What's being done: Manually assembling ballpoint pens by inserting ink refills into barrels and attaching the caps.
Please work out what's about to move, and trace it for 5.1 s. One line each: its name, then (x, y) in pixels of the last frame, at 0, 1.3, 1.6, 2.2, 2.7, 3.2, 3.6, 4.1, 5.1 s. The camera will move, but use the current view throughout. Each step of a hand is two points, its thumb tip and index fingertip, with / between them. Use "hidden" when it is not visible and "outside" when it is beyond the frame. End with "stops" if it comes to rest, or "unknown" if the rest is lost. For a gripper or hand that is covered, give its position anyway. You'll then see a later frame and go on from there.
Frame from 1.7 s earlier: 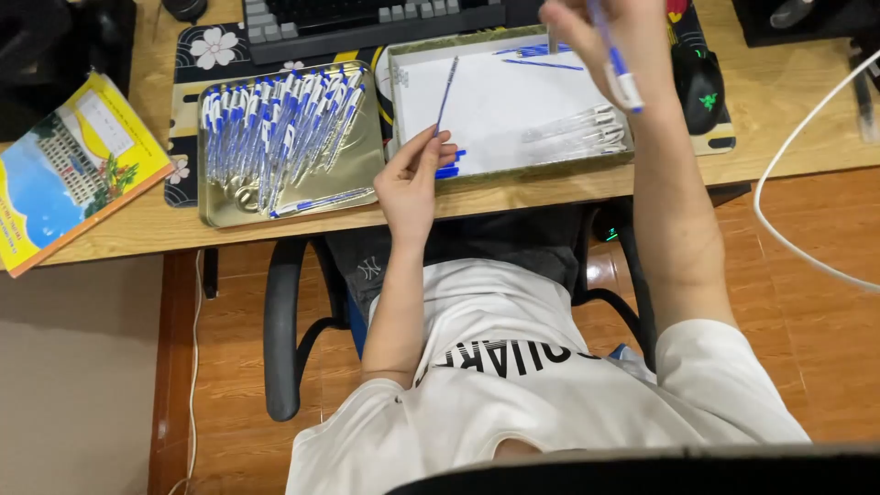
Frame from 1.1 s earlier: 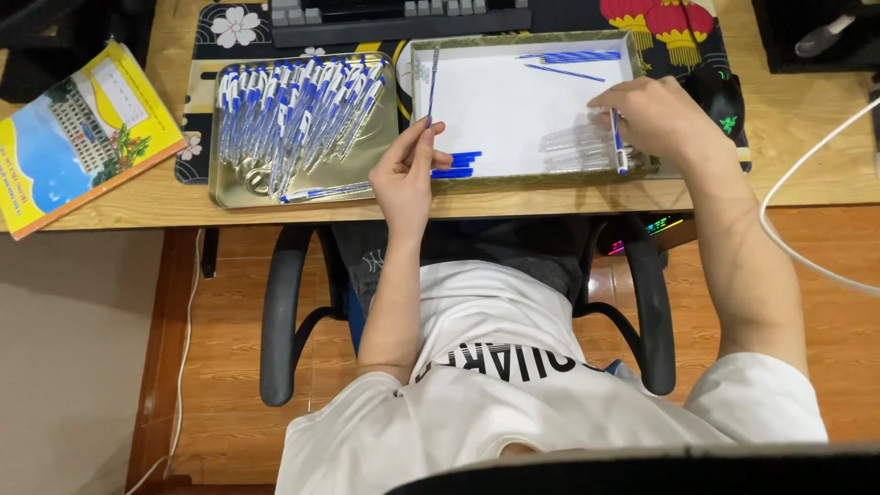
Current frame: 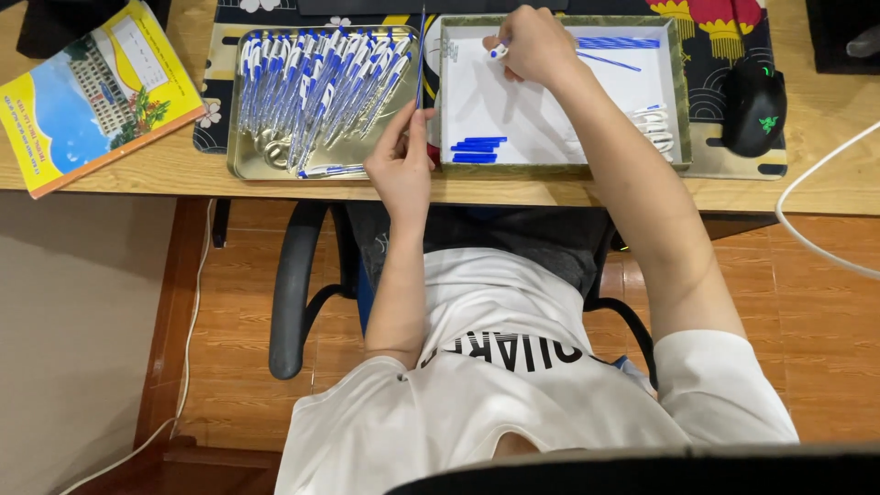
blue and white ballpoint pen: (500, 52) (621, 74) (630, 68) (603, 96) (588, 175) (598, 216) (665, 210) (607, 229) (593, 234)
thin blue ink refill: (422, 62) (586, 42) (589, 39) hidden hidden hidden hidden hidden hidden
clear ballpoint pen with white clip: (389, 85) (389, 85) (397, 92) (395, 82) (502, 159) (527, 186) (516, 145) (562, 164) (553, 185)
left hand: (419, 119)/(416, 100) (373, 122)/(361, 109) (372, 127)/(367, 114) (379, 123)/(378, 110) (459, 182)/(465, 171) (533, 193)/(539, 166) (496, 142)/(490, 114) (544, 168)/(541, 151) (554, 177)/(557, 165)
right hand: (531, 68)/(511, 73) (627, 43)/(617, 43) (626, 40)/(623, 27) (572, 53)/(570, 50) (540, 145)/(535, 121) (543, 178)/(541, 158) (627, 144)/(586, 127) (558, 183)/(565, 170) (553, 188)/(561, 170)

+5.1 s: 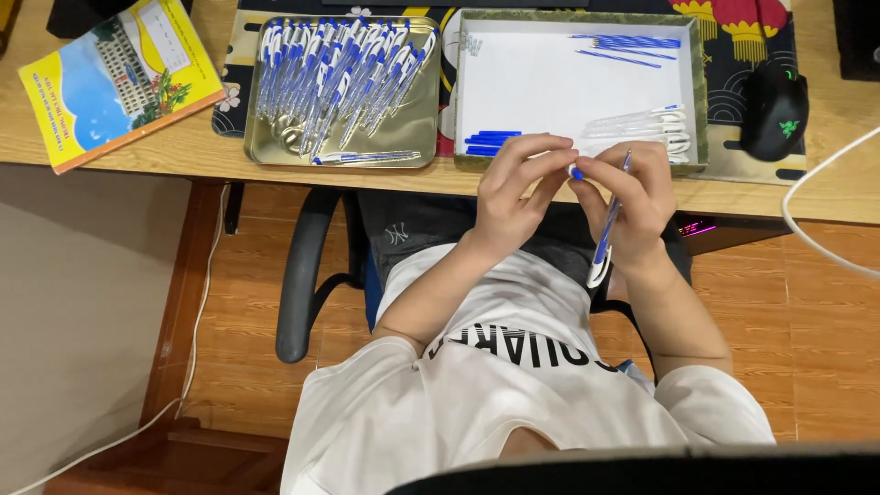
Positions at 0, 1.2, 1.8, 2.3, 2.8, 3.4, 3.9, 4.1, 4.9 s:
blue and white ballpoint pen: (609, 223) (519, 141) (555, 161) (592, 127) (767, 91) (661, 138) (608, 96) (603, 84) (541, 32)
clear ballpoint pen with white clip: (572, 169) (435, 108) (490, 79) (539, 49) (588, 86) (627, 114) hidden hidden hidden
blue pen plunger: (577, 175) (490, 131) hidden hidden hidden hidden hidden hidden hidden
thin blue ink refill: hidden hidden hidden hidden (520, 79) (511, 62) (518, 75) (510, 74) (449, 44)
left hand: (571, 164)/(576, 152) (440, 114)/(432, 93) (447, 109)/(434, 97) (510, 123)/(506, 119) (504, 119)/(500, 115) (496, 113)/(495, 112) (496, 118)/(495, 116) (492, 118)/(492, 116) (465, 108)/(468, 110)
right hand: (570, 175)/(579, 157) (488, 117)/(487, 116) (497, 122)/(488, 118) (533, 55)/(529, 50) (649, 55)/(654, 47) (689, 111)/(646, 110) (556, 30)/(544, 46) (535, 30)/(526, 41) (512, 4)/(498, 19)

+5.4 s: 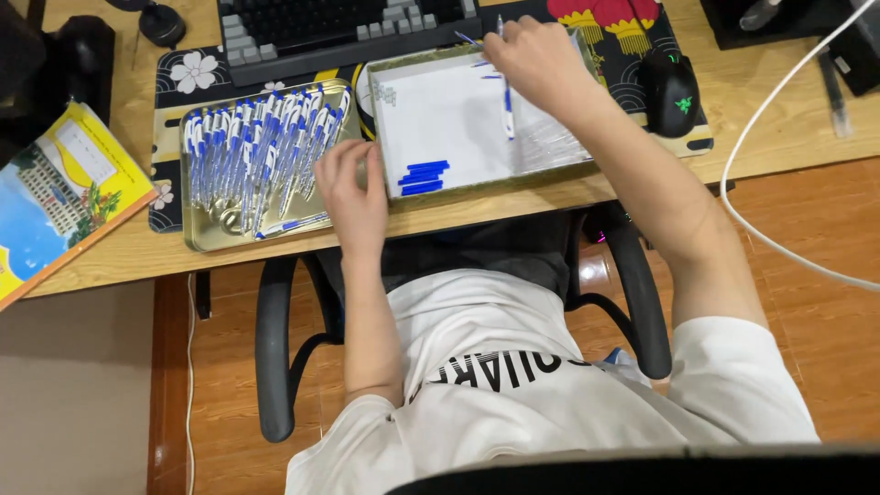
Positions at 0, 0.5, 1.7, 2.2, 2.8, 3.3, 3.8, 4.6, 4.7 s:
blue and white ballpoint pen: (507, 96) (523, 100) (529, 224) (568, 217) (532, 224) (540, 232) (518, 228) (518, 218) (517, 217)
thin blue ink refill: (474, 41) (500, 65) hidden hidden hidden hidden hidden hidden hidden
clear ballpoint pen with white clip: (331, 135) (339, 126) (472, 193) (478, 199) (455, 178) (465, 176) (464, 178) (454, 170) (453, 169)
left hand: (376, 153)/(378, 147) (349, 158)/(335, 136) (475, 201)/(481, 170) (482, 201)/(490, 178) (436, 183)/(421, 180) (434, 188)/(437, 170) (442, 191)/(442, 172) (472, 174)/(473, 163) (473, 175)/(473, 164)
right hand: (504, 59)/(508, 63) (521, 72)/(520, 78) (480, 182)/(480, 174) (515, 172)/(484, 158) (466, 200)/(464, 182) (472, 197)/(471, 185) (469, 195)/(466, 187) (475, 182)/(478, 175) (475, 180)/(478, 174)

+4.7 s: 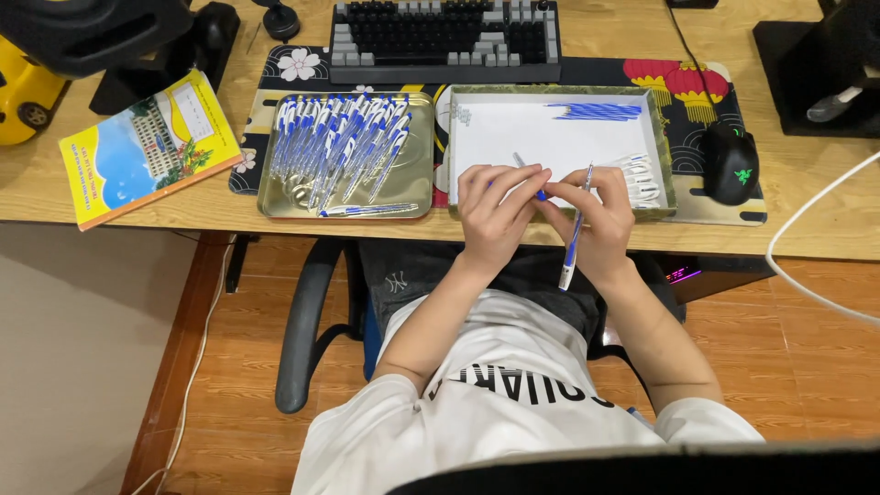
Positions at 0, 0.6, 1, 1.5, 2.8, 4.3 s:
blue and white ballpoint pen: (576, 231) (572, 194) (505, 170) (543, 143) (630, 167) (521, 93)
clear ballpoint pen with white clip: (529, 173) (450, 148) (456, 118) (508, 104) (603, 159) hidden
blue pen plunger: (542, 195) (541, 157) (485, 155) (487, 165) stops
thin blue ink refill: hidden hidden hidden hidden (465, 120) (434, 118)
left hand: (544, 184)/(547, 173) (457, 157)/(450, 139) (427, 141)/(427, 126) (479, 148)/(475, 130) (471, 155)/(470, 150) (443, 156)/(443, 151)
right hand: (542, 191)/(548, 184) (540, 161)/(538, 151) (486, 163)/(483, 159) (499, 115)/(487, 108) (638, 147)/(604, 140) (490, 85)/(491, 96)

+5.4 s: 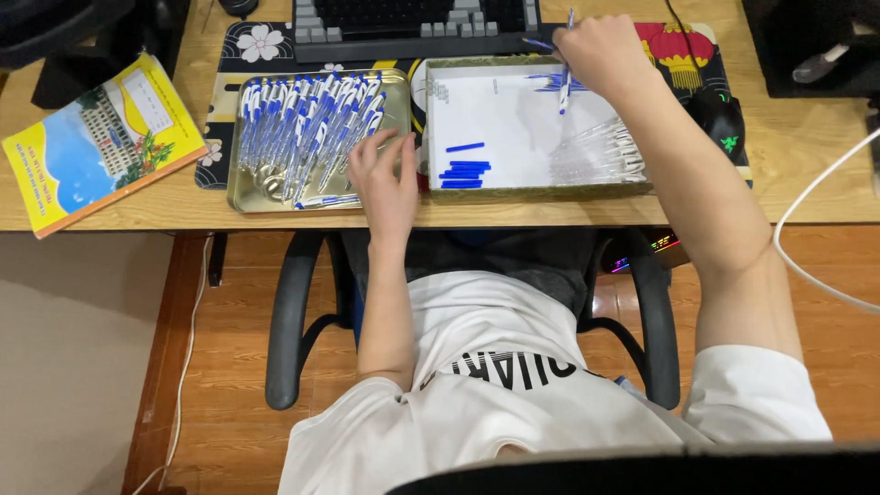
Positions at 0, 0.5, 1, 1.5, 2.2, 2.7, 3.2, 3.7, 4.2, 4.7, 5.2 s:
blue and white ballpoint pen: (565, 76) (495, 113) (447, 100) (455, 113) (580, 182) (591, 209) (591, 226) (614, 229) (569, 236) stops
clear ballpoint pen with white clip: hidden hidden (359, 144) (372, 140) (498, 177) (534, 201) (530, 215) (520, 199) (504, 180) (504, 174) (525, 175)
left hand: (412, 144)/(415, 135) (414, 149)/(417, 142) (404, 151)/(404, 144) (399, 160)/(395, 143) (461, 192)/(501, 168) (521, 205)/(533, 187) (526, 218)/(542, 195) (519, 211)/(529, 187) (506, 189)/(492, 169) (482, 178)/(475, 168) (499, 188)/(492, 178)
right hand: (567, 47)/(572, 47) (511, 84)/(515, 87) (476, 84)/(477, 87) (477, 90)/(467, 91) (536, 159)/(527, 147) (545, 194)/(541, 184) (542, 211)/(542, 199) (578, 198)/(544, 186) (521, 203)/(517, 183) (516, 199)/(518, 188) (525, 192)/(525, 183)

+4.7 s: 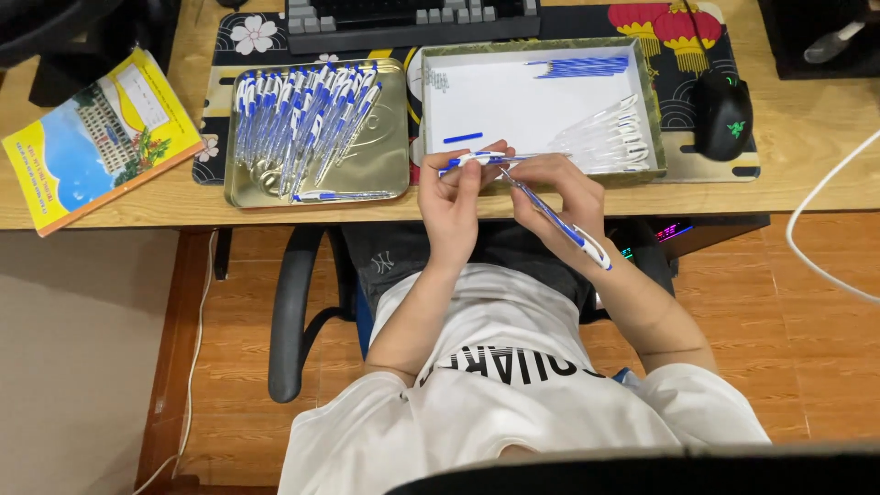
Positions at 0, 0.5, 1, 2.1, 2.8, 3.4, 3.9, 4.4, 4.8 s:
blue and white ballpoint pen: (557, 220) (564, 220) (572, 216) (481, 154) (521, 144) (536, 123) (608, 119) (607, 134) (550, 116)
clear ballpoint pen with white clip: (498, 159) (518, 160) (512, 165) (422, 141) (444, 107) (499, 51) (598, 97) (580, 117) hidden
blue pen plunger: hidden hidden (476, 178) (467, 125) hidden hidden hidden hidden hidden
thin blue ink refill: hidden hidden hidden hidden hidden (468, 118) (469, 99) (469, 98) (468, 106)
left hand: (475, 164)/(469, 154) (493, 174)/(486, 164) (501, 176)/(490, 168) (426, 143)/(415, 134) (415, 140)/(402, 137) (469, 142)/(461, 146) (462, 139)/(458, 143) (458, 139)/(453, 142) (456, 143)/(451, 146)
right hand: (511, 186)/(512, 174) (519, 178)/(519, 168) (521, 182)/(521, 173) (467, 127)/(466, 124) (464, 118)/(450, 123) (487, 70)/(488, 65) (603, 79)/(592, 76) (613, 102)/(584, 89) (486, 70)/(471, 77)

